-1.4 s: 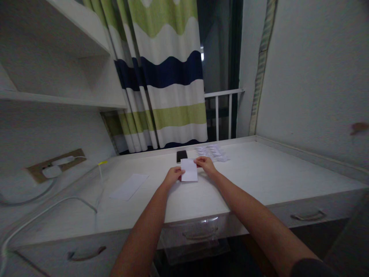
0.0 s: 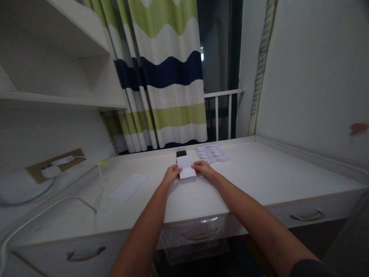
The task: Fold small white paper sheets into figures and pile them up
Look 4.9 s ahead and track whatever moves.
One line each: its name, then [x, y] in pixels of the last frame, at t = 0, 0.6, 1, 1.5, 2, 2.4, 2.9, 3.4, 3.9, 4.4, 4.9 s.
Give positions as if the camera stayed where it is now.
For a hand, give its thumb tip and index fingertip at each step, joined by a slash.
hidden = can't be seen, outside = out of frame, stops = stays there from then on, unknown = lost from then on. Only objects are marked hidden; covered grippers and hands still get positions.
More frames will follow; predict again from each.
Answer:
folded white paper sheet: [186, 167] [188, 171] [187, 170] [186, 171] [185, 171] [185, 172] [186, 172] [187, 172] [187, 173] stops
left hand: [184, 169]/[182, 169] [183, 170]/[185, 167] [181, 168]/[184, 168] [186, 170]/[184, 165] [186, 171]/[184, 167] [186, 172]/[184, 168] [186, 172]/[184, 168] [187, 172]/[185, 170] [187, 172]/[186, 171] [188, 173]/[187, 172] [189, 174]/[188, 174]
right hand: [190, 167]/[193, 168] [192, 167]/[189, 166] [192, 166]/[189, 166] [190, 170]/[186, 164] [189, 172]/[187, 168] [189, 168]/[189, 168] [189, 167]/[190, 169] [190, 167]/[192, 168] [189, 167]/[189, 168] stops

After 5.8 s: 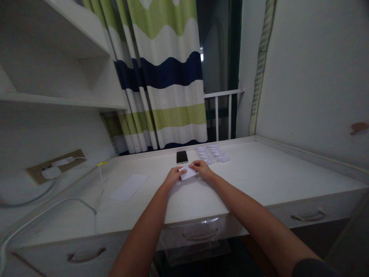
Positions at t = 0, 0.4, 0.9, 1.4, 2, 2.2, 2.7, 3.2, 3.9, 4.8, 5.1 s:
left hand: [188, 170]/[187, 171] [186, 168]/[186, 171] [186, 167]/[186, 171] [183, 166]/[183, 167] [182, 166]/[184, 165] [183, 167]/[185, 167] [186, 167]/[185, 171] stops
right hand: [189, 166]/[191, 170] [189, 166]/[191, 169] [188, 167]/[192, 170] [190, 165]/[187, 163] [190, 167]/[187, 163] [190, 167]/[187, 164] [190, 166]/[187, 165] [190, 165]/[188, 165] stops

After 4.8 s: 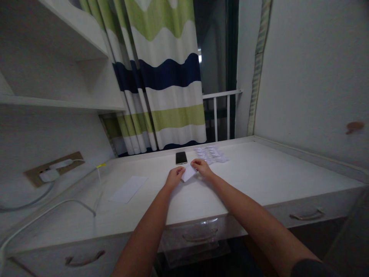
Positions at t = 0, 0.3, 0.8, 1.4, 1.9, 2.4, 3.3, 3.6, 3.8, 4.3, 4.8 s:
folded white paper sheet: [189, 173] [188, 170] [187, 172] [186, 171] [186, 175] [185, 174] [185, 176] [185, 176] [185, 176] [182, 175] [181, 176]
left hand: [186, 170]/[187, 172] [186, 168]/[187, 170] [184, 172]/[184, 168] [189, 171]/[185, 171] [183, 172]/[184, 166] [184, 168]/[182, 168] [182, 168]/[182, 168] [182, 167]/[181, 169] [181, 167]/[181, 169] stops
right hand: [191, 164]/[192, 166] [191, 163]/[190, 165] [187, 166]/[188, 168] [188, 166]/[186, 168] [189, 170]/[185, 168] [188, 169]/[187, 166] [188, 169]/[189, 170] [187, 169]/[189, 171] [187, 169]/[187, 171] [187, 170]/[180, 168] [186, 173]/[179, 169]

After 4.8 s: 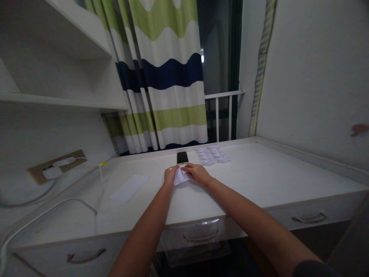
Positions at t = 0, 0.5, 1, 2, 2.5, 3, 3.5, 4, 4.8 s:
left hand: [180, 165]/[180, 167] [180, 165]/[180, 167] [182, 164]/[182, 166] [189, 173]/[187, 168] [190, 174]/[189, 169] [189, 174]/[188, 169] [188, 173]/[188, 169] [186, 170]/[183, 166] [184, 169]/[182, 165]
right hand: [187, 173]/[180, 169] [183, 171]/[180, 169] [184, 173]/[185, 166] [189, 166]/[190, 168] stops

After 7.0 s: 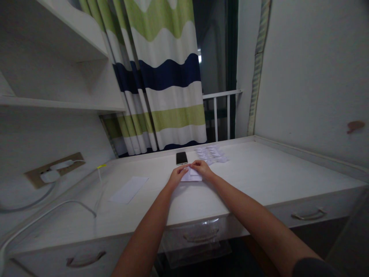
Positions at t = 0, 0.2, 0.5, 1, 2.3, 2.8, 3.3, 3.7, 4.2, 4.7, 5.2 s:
left hand: [189, 168]/[191, 165] [185, 165]/[189, 166] [189, 170]/[188, 164] [190, 172]/[189, 176] [192, 173]/[190, 177] [192, 174]/[188, 180] [191, 172]/[189, 179] [190, 170]/[190, 178] [189, 169]/[189, 176] [188, 166]/[189, 174] [192, 175]/[192, 174]

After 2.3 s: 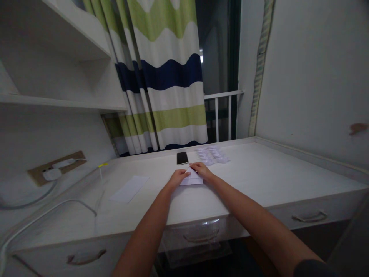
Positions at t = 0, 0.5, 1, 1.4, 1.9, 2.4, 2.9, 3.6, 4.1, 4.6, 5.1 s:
folded white paper sheet: [191, 177] [192, 178] [192, 178] [192, 177] [192, 174] [193, 172] [194, 176] [187, 170] [187, 169] stops
left hand: [192, 173]/[191, 177] [193, 174]/[188, 180] [192, 172]/[189, 179] [191, 170]/[190, 178] [190, 169]/[189, 176] [189, 166]/[190, 174] [192, 175]/[193, 174] [184, 168]/[185, 166] [189, 173]/[188, 166] [186, 170]/[187, 167] [188, 170]/[188, 168]
right hand: [189, 165]/[192, 172] [188, 169]/[189, 172] [187, 169]/[189, 172] [188, 167]/[190, 171] [190, 165]/[192, 169] [192, 163]/[194, 167] [189, 167]/[190, 170] [190, 173]/[187, 166] [192, 172]/[190, 166] [192, 173]/[190, 166] [191, 166]/[191, 168]

